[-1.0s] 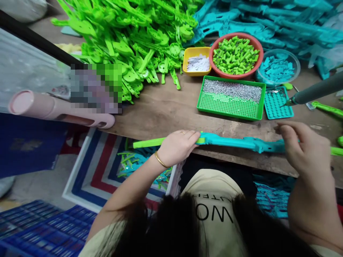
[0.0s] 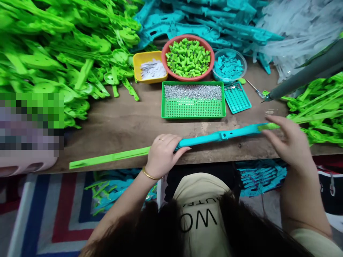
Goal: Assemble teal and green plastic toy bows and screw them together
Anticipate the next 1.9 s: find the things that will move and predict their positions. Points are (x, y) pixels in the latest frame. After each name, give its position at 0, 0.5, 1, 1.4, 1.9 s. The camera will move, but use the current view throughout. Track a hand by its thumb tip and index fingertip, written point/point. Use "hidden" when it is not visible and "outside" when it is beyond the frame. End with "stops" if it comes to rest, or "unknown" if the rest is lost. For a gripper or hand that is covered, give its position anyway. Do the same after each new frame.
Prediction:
left hand: (189, 149)/(183, 142) (200, 148)/(197, 135) (240, 144)/(238, 136) (243, 144)/(242, 136) (242, 139)/(240, 131)
right hand: (264, 129)/(266, 115) (241, 139)/(239, 123) (258, 139)/(254, 123) (262, 140)/(257, 129) outside

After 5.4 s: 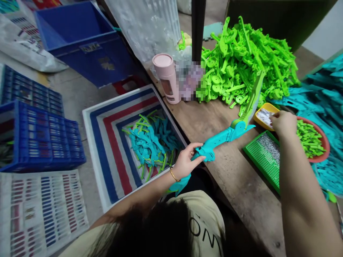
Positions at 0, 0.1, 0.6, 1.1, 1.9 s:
assembled teal and green toy bow: (205, 151) (206, 151) (207, 152) (210, 138) (221, 144)
left hand: (205, 158)/(203, 146) (205, 157)/(203, 145) (206, 158)/(203, 141) (211, 142)/(210, 126) (220, 150)/(220, 136)
right hand: (271, 116)/(272, 117) (270, 116)/(272, 117) (271, 121)/(270, 120) (265, 127)/(270, 121) (249, 136)/(247, 138)

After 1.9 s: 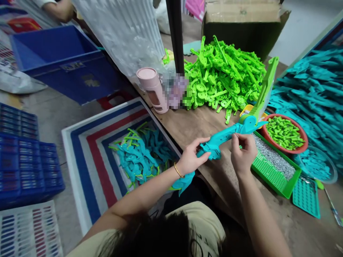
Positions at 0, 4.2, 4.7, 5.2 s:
teal bow half shell with wires: hidden outside (261, 235) (245, 196)
left hand: (210, 153)/(209, 139) (236, 229)/(234, 227) (241, 166)/(244, 194) (217, 205)/(229, 195)
right hand: (235, 136)/(233, 138) outside outside/(294, 244) (323, 212)/(322, 200)

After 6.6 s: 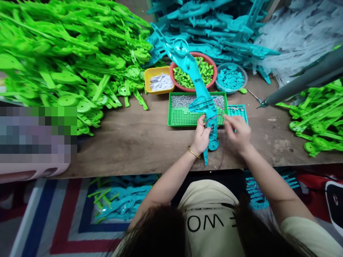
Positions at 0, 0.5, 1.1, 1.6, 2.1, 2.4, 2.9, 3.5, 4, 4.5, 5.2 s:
teal bow half shell with wires: (203, 104) (201, 104) (200, 103) (201, 103) (202, 103) (202, 103) (160, 113) (136, 132) (173, 152) (187, 145) (188, 147)
left hand: (210, 127)/(207, 115) (209, 127)/(206, 114) (210, 125)/(206, 113) (208, 125)/(205, 114) (208, 125)/(207, 114) (209, 124)/(207, 114) (184, 132)/(175, 124) (159, 143)/(156, 138) (192, 160)/(184, 159) (203, 158)/(204, 158) (178, 143)/(177, 138)
right hand: (225, 121)/(220, 116) (230, 117)/(229, 117) (229, 108)/(227, 106) (214, 128)/(211, 126) (212, 127)/(210, 128) (212, 126)/(213, 128) (232, 131)/(233, 126) (204, 171)/(202, 165) (195, 140)/(193, 118) (215, 154)/(212, 147) (215, 159)/(212, 153)

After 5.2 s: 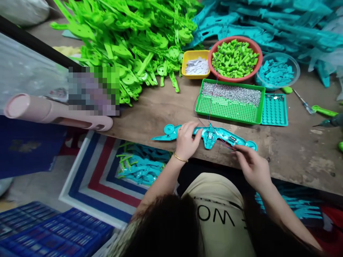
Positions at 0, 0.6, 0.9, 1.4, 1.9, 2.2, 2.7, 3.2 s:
teal bow half shell with wires: (210, 136) (210, 136) (209, 136) (210, 135) (208, 136) (209, 135) (209, 141) (228, 169)
left hand: (201, 130)/(201, 124) (210, 122)/(203, 111) (207, 123)/(204, 111) (206, 123)/(205, 112) (199, 118)/(193, 107) (186, 126)/(180, 118) (172, 127)/(173, 123) (191, 121)/(193, 113)
right hand: (236, 155)/(233, 148) (228, 156)/(225, 154) (228, 155)/(227, 150) (228, 157)/(226, 151) (232, 152)/(230, 147) (243, 146)/(237, 141) (238, 161)/(241, 153) (254, 197)/(260, 189)

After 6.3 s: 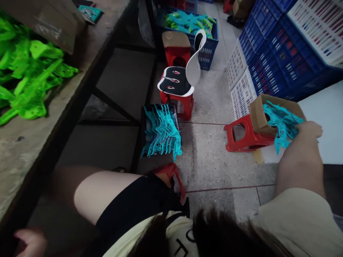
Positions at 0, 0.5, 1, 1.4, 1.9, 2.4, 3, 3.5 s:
teal bow half shell with wires: hidden hidden hidden (174, 122) outside hidden hidden hidden

